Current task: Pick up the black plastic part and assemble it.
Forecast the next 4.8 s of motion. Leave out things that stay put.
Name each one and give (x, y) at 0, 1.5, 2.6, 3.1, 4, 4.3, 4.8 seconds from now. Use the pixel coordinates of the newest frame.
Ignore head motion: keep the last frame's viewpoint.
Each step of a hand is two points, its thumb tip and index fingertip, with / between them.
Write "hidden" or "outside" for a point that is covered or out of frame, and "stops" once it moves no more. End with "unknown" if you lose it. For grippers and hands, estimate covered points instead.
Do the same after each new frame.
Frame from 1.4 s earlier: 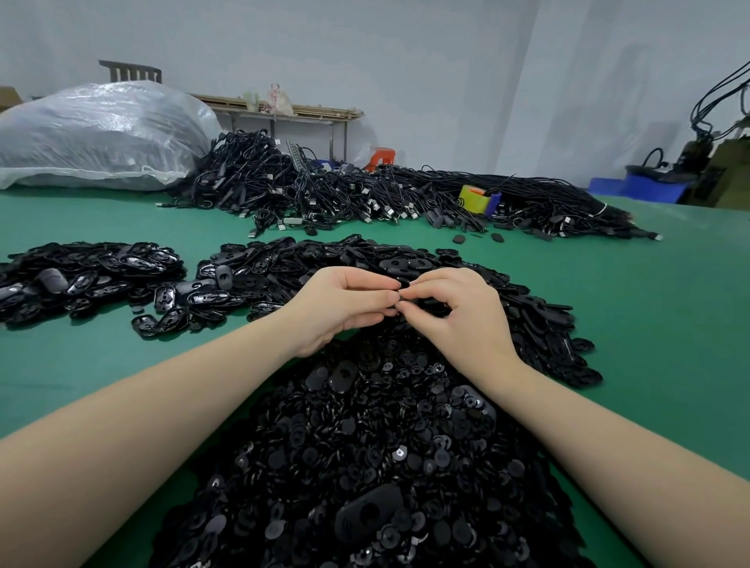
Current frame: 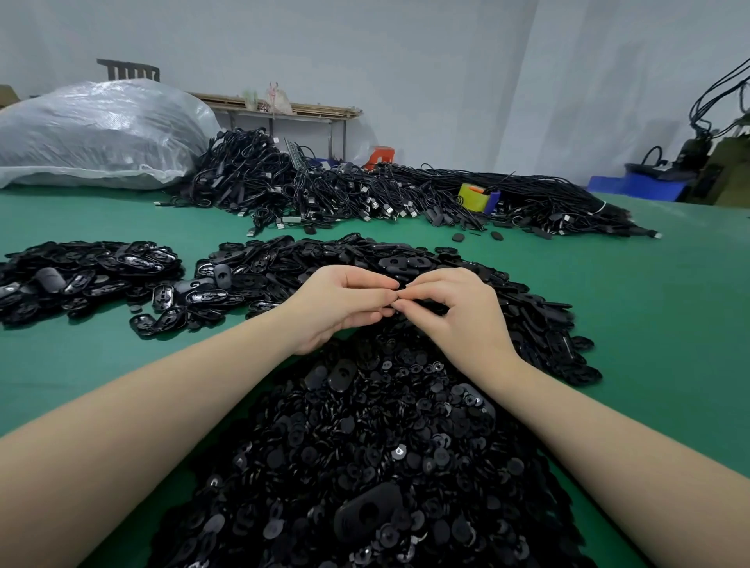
right hand: (397, 301)/(394, 297) (399, 300)/(396, 292) (400, 298)/(396, 282) (399, 301)/(397, 289) (395, 298)/(397, 283) (395, 294)/(392, 289) (396, 292)/(388, 287)

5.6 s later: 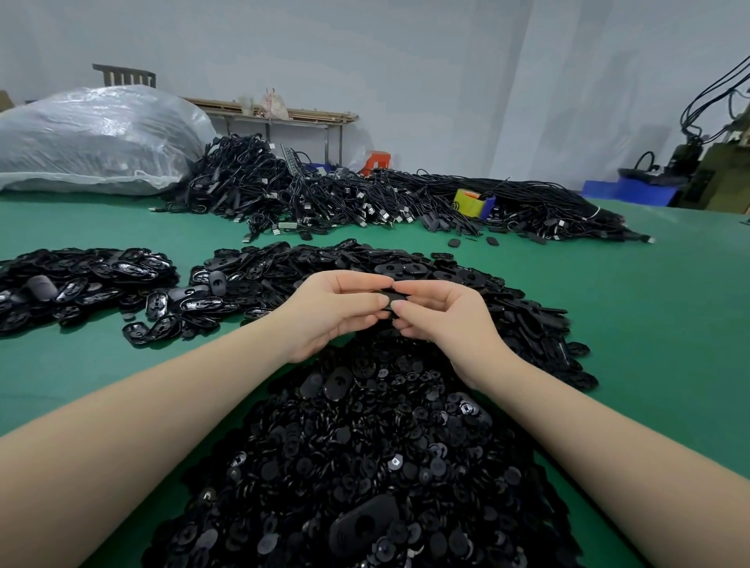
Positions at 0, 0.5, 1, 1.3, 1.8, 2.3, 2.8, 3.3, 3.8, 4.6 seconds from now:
left hand: (386, 303)/(394, 282) (387, 304)/(394, 285) (388, 308)/(397, 293) (389, 307)/(398, 292) (390, 304)/(399, 294) (392, 311)/(403, 298) (390, 311)/(400, 300) (391, 307)/(394, 291) stops
right hand: (392, 305)/(393, 285) (396, 303)/(391, 290) (395, 311)/(391, 299) stops

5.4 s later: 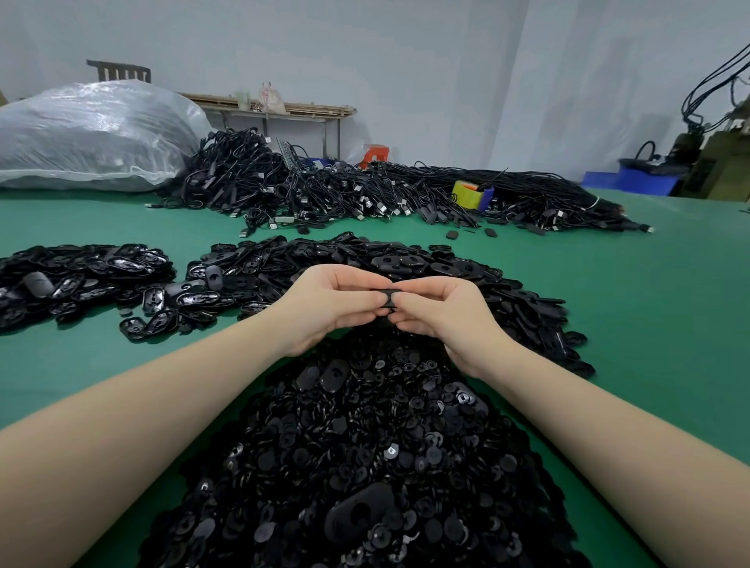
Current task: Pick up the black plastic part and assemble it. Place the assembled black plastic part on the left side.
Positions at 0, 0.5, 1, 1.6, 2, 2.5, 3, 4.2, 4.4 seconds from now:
black oval plastic shell: (389, 299) (390, 300) (389, 302) (278, 188) (202, 218) (109, 253) stops
black oval plastic shell: hidden hidden hidden hidden hidden (339, 295) (337, 279) (362, 270) (356, 273)
left hand: (385, 300)/(396, 289) (386, 301)/(394, 287) (387, 305)/(397, 292) (274, 195)/(279, 178) (150, 248)/(149, 241) (328, 293)/(333, 282) (340, 270)/(336, 276) (376, 274)/(376, 267) (371, 280)/(358, 275)
right hand: (391, 298)/(387, 289) (391, 299)/(386, 291) (391, 305)/(389, 298) (410, 273)/(402, 275) (404, 276)/(394, 280) (402, 282)/(391, 285) (400, 284)/(390, 285) (371, 386)/(370, 370) (370, 385)/(372, 377)

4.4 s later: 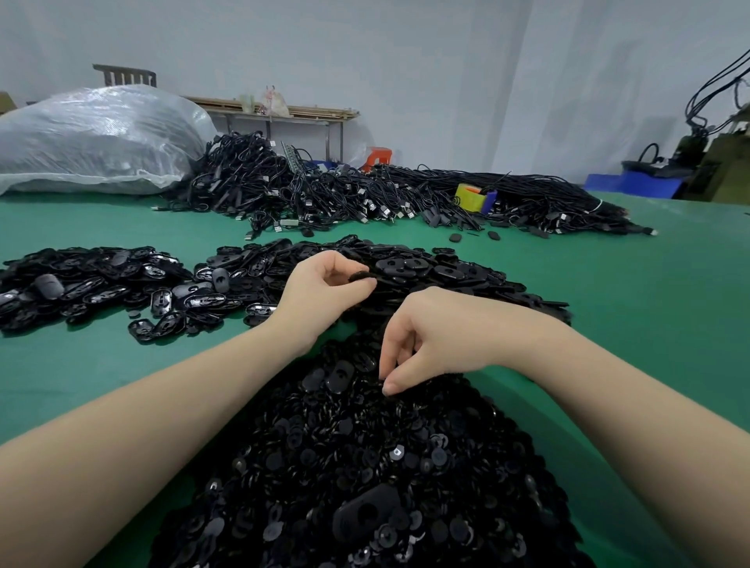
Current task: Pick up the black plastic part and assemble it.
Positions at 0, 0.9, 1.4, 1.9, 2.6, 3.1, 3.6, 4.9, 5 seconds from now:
black oval plastic shell: (361, 276) (395, 274) (399, 276) (394, 276) (398, 296) stops
small round black button: hidden hidden (362, 363) (358, 340) (402, 283) (400, 285) (398, 288) hidden hidden
left hand: (375, 284)/(363, 279) (387, 281)/(392, 264) (384, 279)/(394, 266) (379, 285)/(390, 269) (386, 293)/(398, 279) (400, 292)/(408, 290) (395, 289)/(405, 288) (393, 294)/(400, 284) (392, 295)/(399, 284)
right hand: (375, 387)/(377, 379) (355, 358)/(371, 357) (367, 363)/(353, 357) (361, 339)/(352, 338) (410, 289)/(402, 274) (409, 294)/(398, 282) (406, 292)/(399, 280) (402, 301)/(398, 293) (402, 302)/(400, 295)

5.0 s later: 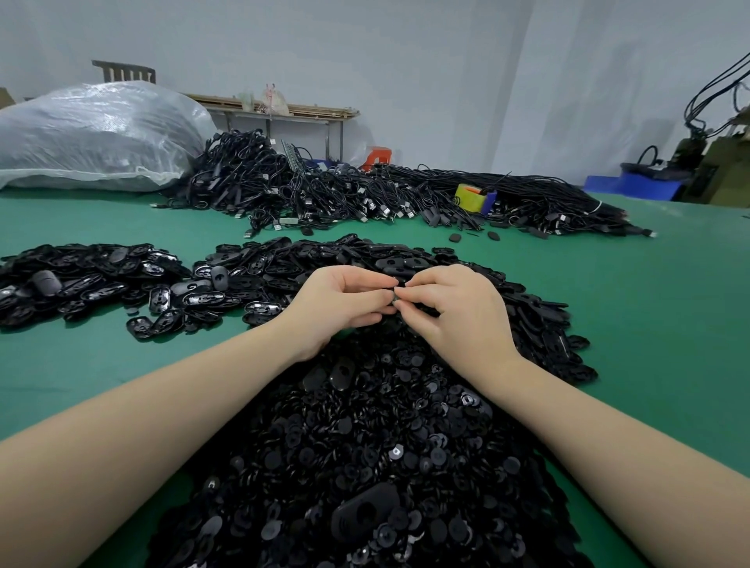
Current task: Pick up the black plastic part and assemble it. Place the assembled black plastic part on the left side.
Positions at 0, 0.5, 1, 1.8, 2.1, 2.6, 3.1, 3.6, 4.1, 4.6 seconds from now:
right hand: (402, 301)/(400, 294) (401, 300)/(398, 295) (398, 295)/(395, 288) (394, 298)/(389, 290) (395, 296)/(389, 289) (393, 298)/(387, 292) (395, 294)/(391, 285) (396, 300)/(394, 295) (396, 304)/(394, 299) (411, 277)/(402, 282)

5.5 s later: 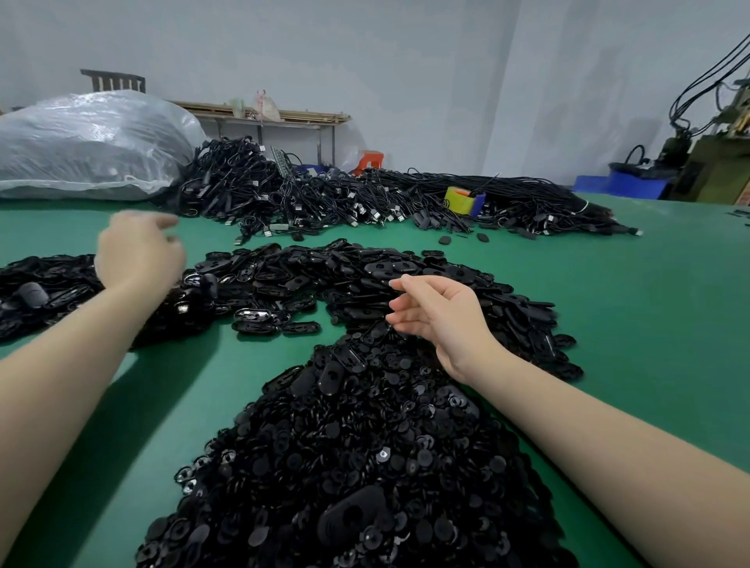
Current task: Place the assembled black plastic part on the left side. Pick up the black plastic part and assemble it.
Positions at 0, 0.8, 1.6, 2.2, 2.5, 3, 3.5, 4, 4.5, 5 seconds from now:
black oval plastic shell: hidden hidden (328, 310) (334, 301) (328, 299) (393, 287) (383, 291) (371, 285) (375, 290) (394, 295)
left hand: (167, 239)/(175, 222) (338, 316)/(341, 311) (334, 326)/(354, 313) (333, 313)/(333, 299) (310, 290)/(328, 287) (389, 286)/(401, 272) (373, 295)/(389, 276) (376, 294)/(385, 268) (372, 284)/(376, 277) (389, 288)/(401, 282)
right hand: (399, 278)/(388, 287) (398, 280)/(385, 288) (396, 282)/(384, 289) (396, 284)/(384, 289) (396, 284)/(384, 289) (403, 276)/(392, 280) (394, 283)/(390, 284) (388, 286)/(384, 275) (348, 323)/(373, 336) (346, 394)/(348, 376)

